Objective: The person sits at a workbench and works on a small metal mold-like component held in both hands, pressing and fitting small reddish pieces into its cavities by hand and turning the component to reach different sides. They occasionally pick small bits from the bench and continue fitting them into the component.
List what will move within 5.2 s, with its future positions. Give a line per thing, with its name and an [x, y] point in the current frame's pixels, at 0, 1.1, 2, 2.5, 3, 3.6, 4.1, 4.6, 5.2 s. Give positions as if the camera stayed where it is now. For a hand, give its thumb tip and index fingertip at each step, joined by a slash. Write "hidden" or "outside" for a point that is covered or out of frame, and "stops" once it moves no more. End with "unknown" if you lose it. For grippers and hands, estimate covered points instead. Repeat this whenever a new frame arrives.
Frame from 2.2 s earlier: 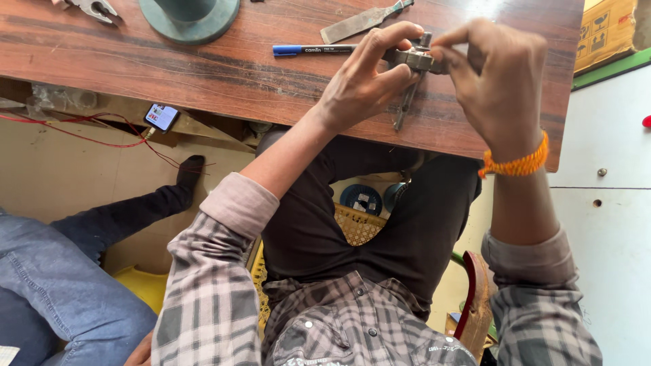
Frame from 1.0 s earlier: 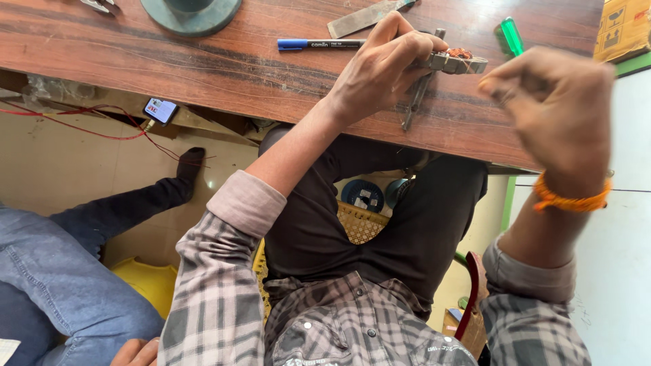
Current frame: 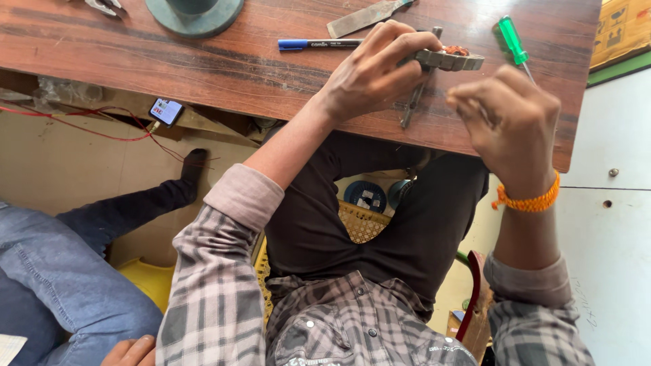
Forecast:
slotted metal stator with shaft and copper windings: [440, 61] [444, 60] hidden hidden hidden [454, 52] [451, 56] stops
left hand: [414, 80]/[410, 74] [432, 66]/[421, 59] unknown
right hand: [451, 95]/[455, 89] [497, 18]/[497, 13] [459, 80]/[453, 86] unknown

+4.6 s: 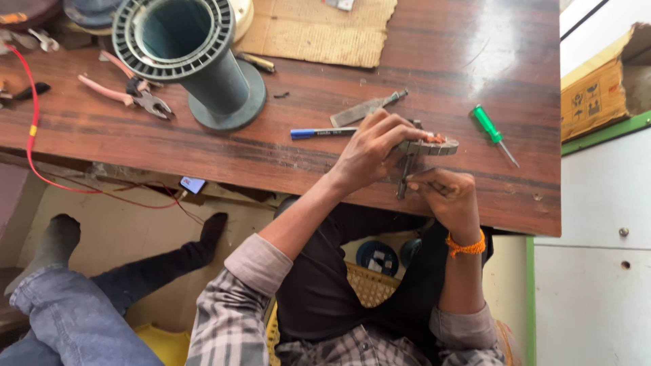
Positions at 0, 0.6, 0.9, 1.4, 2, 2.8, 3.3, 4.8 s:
left hand: [406, 153]/[425, 134] [400, 154]/[420, 134] [408, 163]/[423, 135] [411, 158]/[424, 133] [407, 157]/[420, 128] [397, 149]/[412, 124] [390, 169]/[409, 164] [412, 157]/[432, 145]
right hand: [412, 183]/[412, 179] [409, 185]/[409, 180] [409, 186]/[408, 180] [407, 187]/[410, 182] [407, 183]/[408, 176] [410, 186]/[410, 180] [415, 184]/[414, 177] [498, 122]/[502, 128]

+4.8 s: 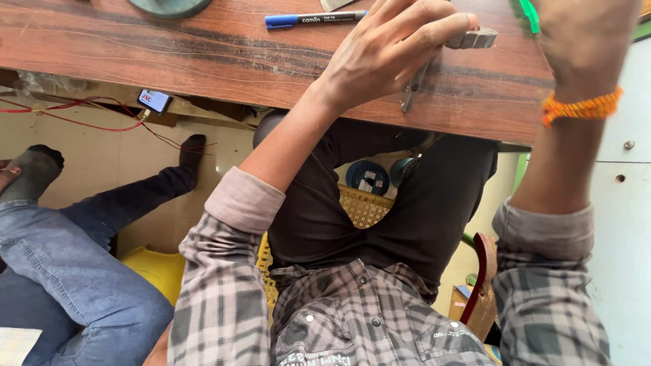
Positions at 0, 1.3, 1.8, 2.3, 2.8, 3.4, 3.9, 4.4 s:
slotted metal stator with shaft and copper windings: [454, 38] [448, 35] [432, 30] [450, 37] [450, 37] [449, 34] [433, 34] [442, 33]
left hand: [428, 44]/[463, 19] [413, 69]/[415, 64] [418, 46]/[408, 50] [420, 59]/[428, 51] [426, 48]/[445, 26] [416, 62]/[407, 63] [418, 49]/[407, 49] [419, 49]/[414, 49]
right hand: outside/[549, 1] [453, 94]/[458, 84] [457, 4]/[456, 1] [510, 2]/outside [462, 63]/[468, 53] [448, 100]/[449, 88] [457, 7]/[455, 7] outside

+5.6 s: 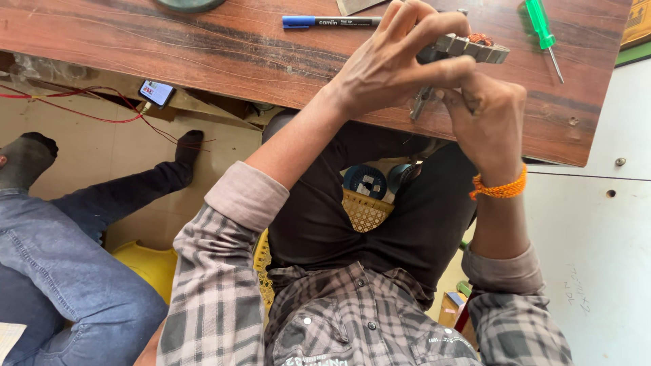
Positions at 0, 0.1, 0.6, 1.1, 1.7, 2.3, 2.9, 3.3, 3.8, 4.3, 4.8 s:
left hand: [432, 69]/[462, 62] [432, 68]/[451, 69] [427, 63]/[423, 57] [432, 61]/[426, 57] [431, 67]/[428, 64] [432, 70]/[427, 65] [431, 67]/[425, 64] [443, 56]/[451, 38] [441, 57]/[459, 29] [447, 69]/[469, 33] [446, 62]/[464, 35]
right hand: [442, 88]/[445, 89] [440, 94]/[443, 93] [477, 81]/[488, 79] [460, 4]/[474, 5] [476, 9]/[485, 5] [489, 20]/[493, 14] outside [536, 24]/[539, 24] [484, 73]/[490, 64] [434, 101]/[438, 99] [432, 106]/[428, 104]

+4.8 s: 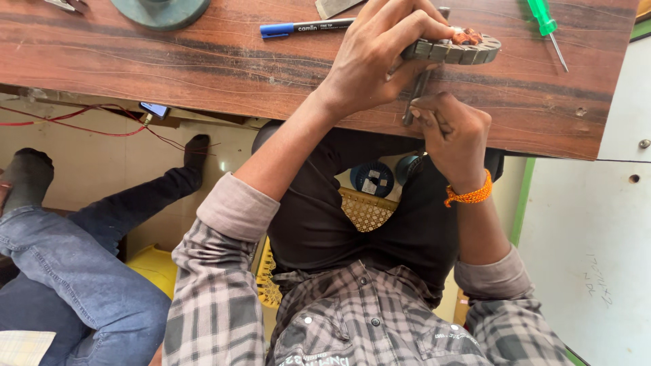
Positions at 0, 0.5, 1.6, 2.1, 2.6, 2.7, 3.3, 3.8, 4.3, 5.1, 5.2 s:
left hand: [432, 60]/[446, 32] [435, 68]/[450, 26] [416, 68]/[397, 71] [419, 67]/[406, 68] [428, 70]/[429, 55] [429, 67]/[442, 40] [436, 62]/[443, 29] [413, 78]/[430, 77] [415, 72]/[399, 69] [423, 68]/[415, 65] [428, 65]/[416, 60]
right hand: [423, 105]/[418, 104] [418, 110]/[415, 108] [461, 86]/[472, 80] outside outside outside [468, 77]/[474, 69] [433, 108]/[433, 100] [457, 71]/[461, 69] outside outside

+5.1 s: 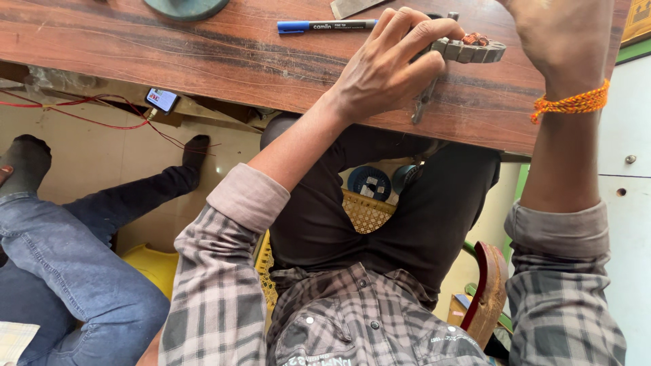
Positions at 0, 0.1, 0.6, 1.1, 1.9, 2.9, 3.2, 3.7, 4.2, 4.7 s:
slotted metal stator with shaft and copper windings: [461, 50] [461, 50] [459, 51] [456, 49] [458, 51] [461, 51] [463, 51] [458, 51] [459, 52] [447, 53]
left hand: [432, 69]/[425, 65] [437, 66]/[427, 59] [440, 62]/[425, 51] [443, 61]/[442, 33] [423, 70]/[414, 69] [431, 69]/[424, 67] [445, 63]/[432, 51] [441, 62]/[451, 24] [431, 77]/[433, 79] [429, 67]/[418, 69]
right hand: outside/[520, 3] [524, 3]/[530, 9] [490, 66]/[494, 59] [470, 84]/[466, 79] [473, 100]/[479, 90] [501, 8]/[508, 7] [530, 24]/[533, 20] [456, 93]/[449, 86] [454, 105]/[453, 98] [458, 39]/[469, 39]

